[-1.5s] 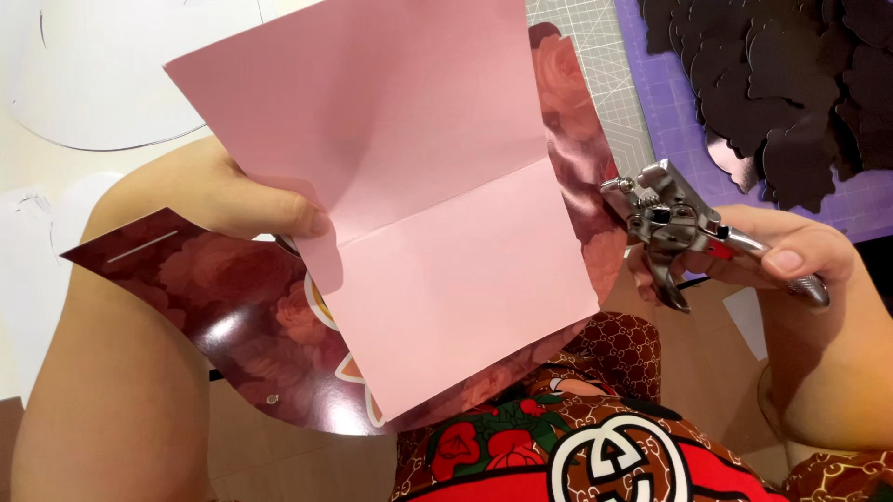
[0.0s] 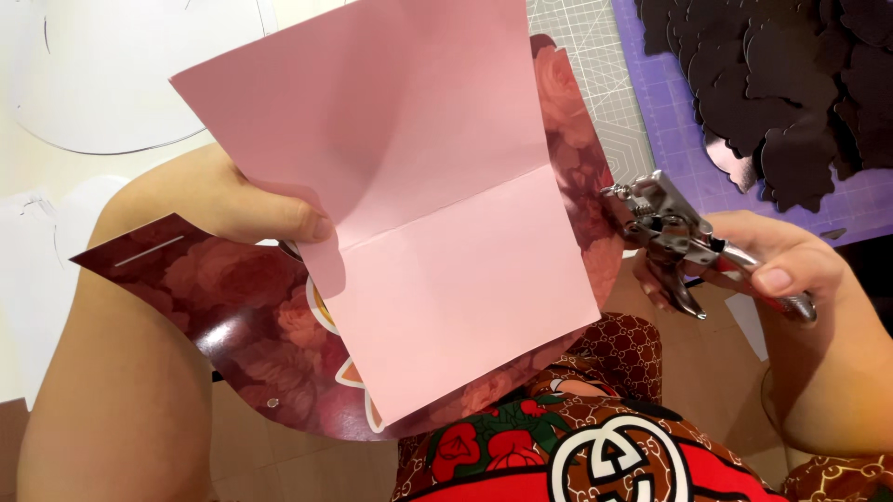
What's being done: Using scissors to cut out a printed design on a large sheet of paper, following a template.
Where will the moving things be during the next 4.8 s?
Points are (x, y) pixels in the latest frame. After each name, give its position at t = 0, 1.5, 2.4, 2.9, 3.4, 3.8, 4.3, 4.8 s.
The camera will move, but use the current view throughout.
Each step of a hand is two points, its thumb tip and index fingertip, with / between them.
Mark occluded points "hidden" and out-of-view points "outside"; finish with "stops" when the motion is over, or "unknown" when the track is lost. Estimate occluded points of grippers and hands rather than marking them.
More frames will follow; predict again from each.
pink folded paper: (416, 212) (368, 154) (467, 108) hidden hidden hidden (364, 51) (364, 51)
rounded floral cutout with white back: (286, 332) (424, 181) (495, 152) (448, 37) (446, 120) (409, 124) (391, 173) (333, 172)
metal hole punch pliers: (677, 237) (584, 151) (592, 155) stops
left hand: (312, 224)/(323, 217) (313, 224)/(317, 224) (356, 207)/(359, 177) (545, 296)/(521, 165) (421, 225)/(424, 179) (311, 263)/(392, 151) (307, 254)/(280, 159) (327, 250)/(297, 203)
right hand: (769, 282)/(673, 284) (563, 197)/(600, 129) (565, 181)/(565, 137) (526, 212)/(527, 123) (463, 271)/(434, 209) (476, 251)/(435, 209) (458, 252)/(414, 207) (421, 296)/(390, 210)

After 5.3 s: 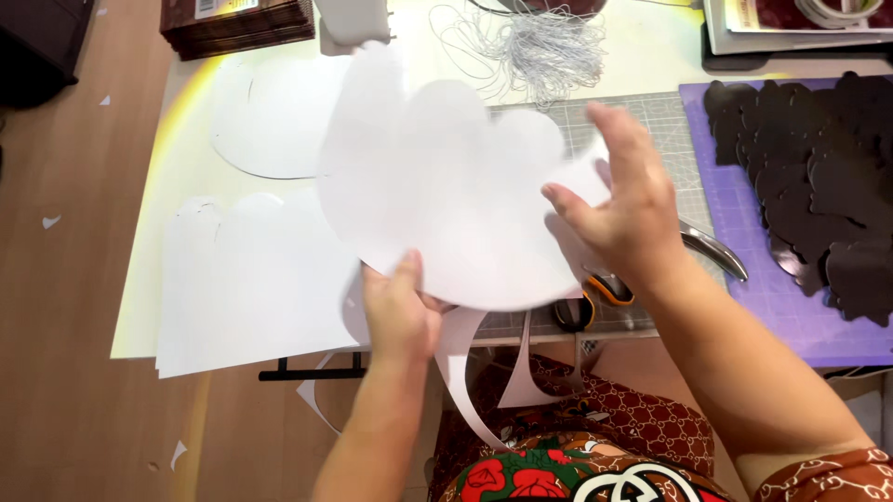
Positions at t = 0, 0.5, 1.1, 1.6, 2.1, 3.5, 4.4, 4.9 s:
pink folded paper: (565, 140) (565, 140) (565, 140) (552, 183) (557, 187) (537, 201) (560, 206) (543, 156)
rounded floral cutout with white back: (453, 202) (281, 103) (339, 131) stops
white-bordered sheet with floral print: (262, 282) (262, 282) (262, 282) (262, 282) (262, 282) (262, 282) (312, 282) (484, 279)
white paper offcut strips: (463, 363) (463, 363) (463, 363) (499, 314) (496, 460) outside hidden hidden
left hand: (412, 251)/(387, 223) (261, 150)/(236, 130) (510, 357)/(491, 261) (550, 356)/(559, 300) (490, 401)/(534, 389) (321, 428)/(303, 394) (394, 328)/(390, 322) (571, 347)/(576, 328)
right hand: (545, 188)/(594, 111) (561, 400)/(550, 373) (547, 416)/(523, 389) (606, 237)/(579, 204) (562, 291)/(576, 255) (554, 281)/(562, 265) (609, 276)/(603, 264) (610, 258)/(637, 221)

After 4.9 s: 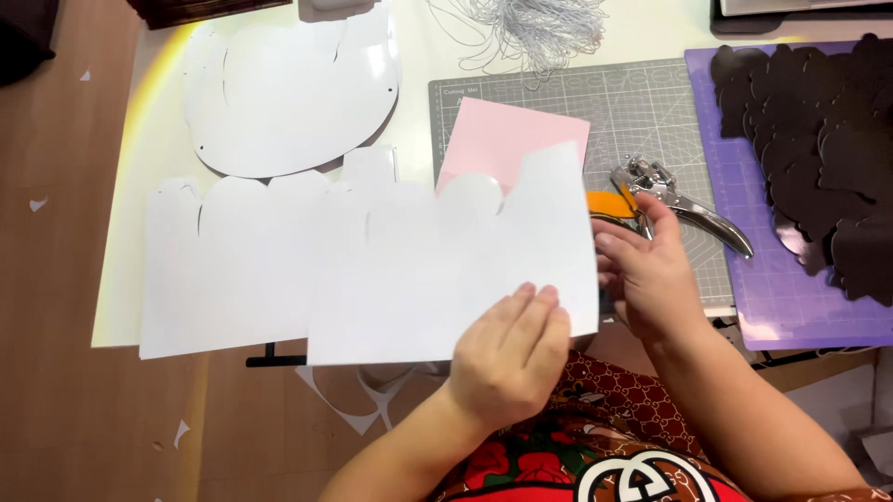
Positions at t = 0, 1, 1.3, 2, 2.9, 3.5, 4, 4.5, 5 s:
pink folded paper: (505, 146) (505, 146) (505, 146) (505, 146) (451, 74) (529, 190) (535, 209) (540, 234) (534, 236)
white-bordered sheet with floral print: (453, 268) (514, 215) (515, 208) (504, 187) (364, 97) (496, 195) (475, 188) (541, 198) (548, 199)
left hand: (556, 336)/(562, 315) (448, 291)/(481, 242) (467, 261)/(501, 227) (503, 232)/(517, 214) (349, 131)/(330, 86) (468, 233)/(450, 204) (452, 241)/(439, 197) (460, 170)/(447, 158) (497, 134)/(477, 115)
right hand: (603, 239)/(633, 199) (647, 224)/(667, 185) (643, 216)/(660, 178) (637, 191)/(644, 156) (666, 175)/(690, 138) (610, 199)/(623, 140) (683, 209)/(678, 160) (584, 290)/(571, 275) (557, 310)/(553, 328)

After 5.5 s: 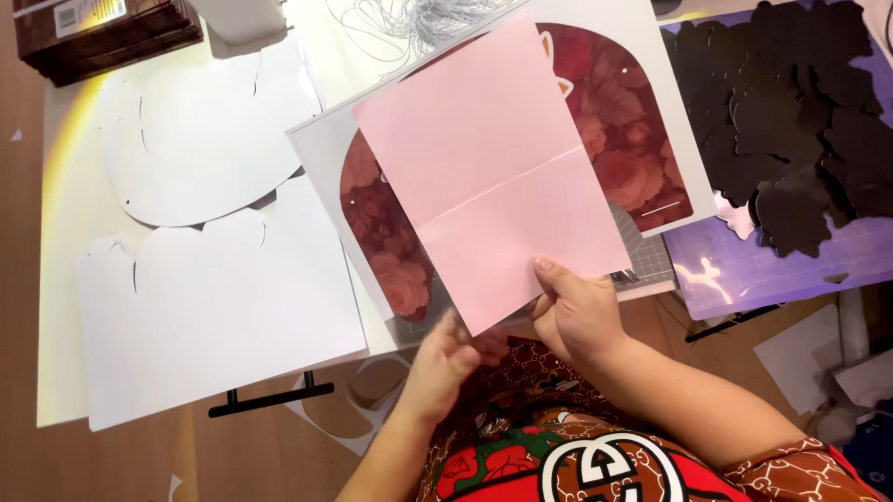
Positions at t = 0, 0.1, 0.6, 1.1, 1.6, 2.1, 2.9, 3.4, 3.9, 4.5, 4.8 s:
pink folded paper: (495, 181) (488, 188) (491, 186) (384, 187) (321, 206) (292, 195) (280, 176) (305, 187) (309, 186) (317, 188) (317, 188)
white-bordered sheet with floral print: (502, 146) (491, 155) (500, 158) (364, 172) (308, 185) (282, 175) (280, 163) (299, 174) (303, 174) (313, 175) (315, 175)
orange and black scissors: (571, 249) (571, 249) (571, 249) (571, 249) (506, 255) (500, 247) (564, 313) (570, 307) (575, 308) (578, 311) (579, 314)
left hand: (475, 356)/(486, 310) (467, 358)/(479, 290) (467, 272)/(468, 264) (389, 292)/(392, 271) (331, 298)/(326, 268) (307, 298)/(298, 268) (294, 294)/(289, 284) (309, 296)/(280, 247) (314, 297)/(283, 247) stops
right hand: (541, 260)/(551, 224) (539, 266)/(541, 234) (546, 275)/(547, 288) (571, 289)/(557, 251) (537, 265)/(543, 227) (525, 271)/(533, 239) (575, 377)/(537, 289) (567, 366)/(538, 282) (570, 371)/(542, 298) (563, 369)/(555, 338) (567, 365)/(556, 324)

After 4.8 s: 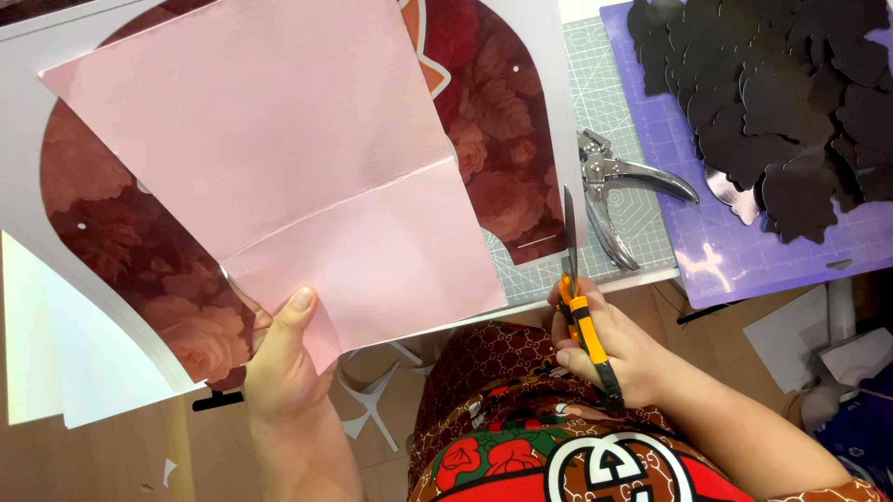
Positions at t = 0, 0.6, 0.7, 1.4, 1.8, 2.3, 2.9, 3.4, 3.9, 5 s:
pink folded paper: (296, 170) (300, 170) (301, 170) (309, 165) (324, 163) (346, 175) (359, 171) (376, 184) (389, 184) (395, 188)
white-bordered sheet with floral print: (293, 156) (297, 156) (299, 156) (297, 154) (308, 155) (333, 160) (345, 163) (374, 177) (382, 176) (391, 182)
orange and black scissors: (576, 303) (579, 301) (578, 301) (572, 303) (585, 303) (593, 302) (599, 298) (618, 311) stops
left hand: (301, 293)/(264, 237) (306, 291)/(265, 243) (304, 290)/(269, 240) (304, 280)/(262, 246) (301, 274)/(236, 231) (318, 281)/(276, 241) (288, 293)/(271, 248) (345, 292)/(314, 236) (360, 298)/(324, 261) (365, 301)/(342, 319)
right hand: (563, 355)/(552, 312) (558, 345)/(554, 314) (557, 341)/(554, 313) (570, 380)/(539, 322) (609, 387)/(552, 329) (627, 387)/(556, 328) (633, 380)/(553, 311) (631, 395)/(579, 356) (592, 357)/(583, 337) (597, 340)/(596, 337)

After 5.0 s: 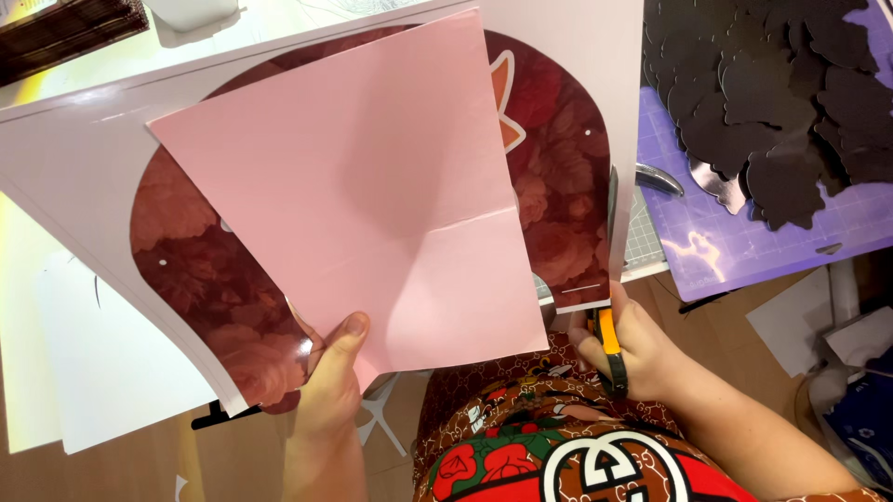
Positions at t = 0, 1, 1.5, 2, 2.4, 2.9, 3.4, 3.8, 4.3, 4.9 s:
pink folded paper: (374, 198) (379, 221) (413, 235) (410, 236) (406, 231) (388, 231) (383, 230) (402, 229) (406, 225) (405, 223)
white-bordered sheet with floral print: (370, 192) (365, 205) (420, 217) (413, 218) (406, 213) (388, 213) (379, 209) (390, 209) stops
orange and black scissors: (607, 307) (596, 281) (627, 285) (627, 287) (626, 289) (616, 288) (614, 287) (613, 288) (629, 282) (622, 282)
left hand: (350, 313)/(328, 333) (339, 308)/(333, 280) (375, 315)/(373, 275) (376, 319)/(360, 290) (370, 317)/(350, 280) (339, 313)/(311, 264) (334, 305)/(309, 252) (302, 284)/(329, 266) (339, 294)/(324, 254) (291, 271)/(331, 248)
right hand: (587, 339)/(585, 336) (606, 366)/(581, 338) (622, 344)/(580, 257) (603, 351)/(585, 260) (630, 334)/(631, 325) (597, 331)/(602, 309) (597, 329)/(591, 313) (600, 360)/(590, 316) (606, 347)/(607, 314) (608, 340)/(601, 305)

